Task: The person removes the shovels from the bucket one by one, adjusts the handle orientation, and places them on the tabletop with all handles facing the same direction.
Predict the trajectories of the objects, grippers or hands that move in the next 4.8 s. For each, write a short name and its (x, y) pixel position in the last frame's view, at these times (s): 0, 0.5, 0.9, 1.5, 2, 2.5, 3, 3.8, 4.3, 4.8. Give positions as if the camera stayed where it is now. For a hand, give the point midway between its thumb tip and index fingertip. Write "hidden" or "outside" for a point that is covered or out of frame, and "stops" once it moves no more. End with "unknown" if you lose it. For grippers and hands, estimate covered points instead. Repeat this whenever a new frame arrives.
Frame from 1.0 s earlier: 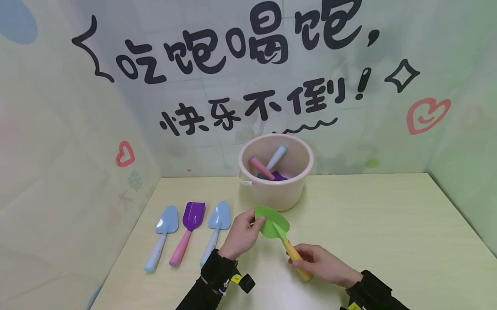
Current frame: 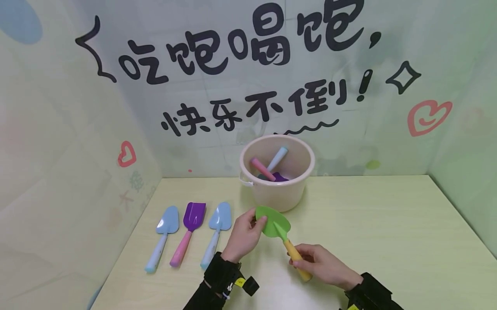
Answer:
green shovel with yellow handle: (284, 239) (285, 231) (278, 232) (275, 232) (276, 233) (269, 233) (252, 231) (246, 239) (249, 238) (250, 236)
left hand: (265, 212) (266, 220) (278, 229) (278, 229) (278, 229) (272, 231) (253, 236) (246, 241) (248, 239) (249, 238)
right hand: (285, 256) (282, 248) (274, 246) (272, 248) (272, 251) (278, 248) (292, 244) (295, 253) stops

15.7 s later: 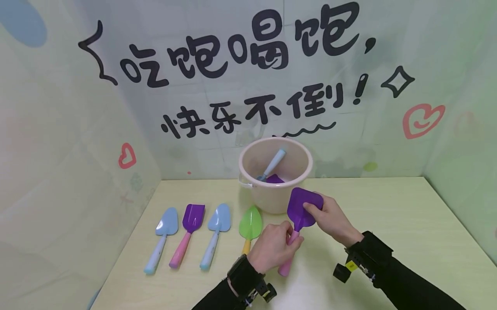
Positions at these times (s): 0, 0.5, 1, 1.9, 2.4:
purple shovel with pink handle: (297, 230) (290, 233) (280, 239) (283, 245) (283, 247)
left hand: (292, 236) (287, 238) (278, 244) (279, 248) (281, 249)
right hand: (297, 201) (299, 202) (311, 220) (317, 237) (318, 238)

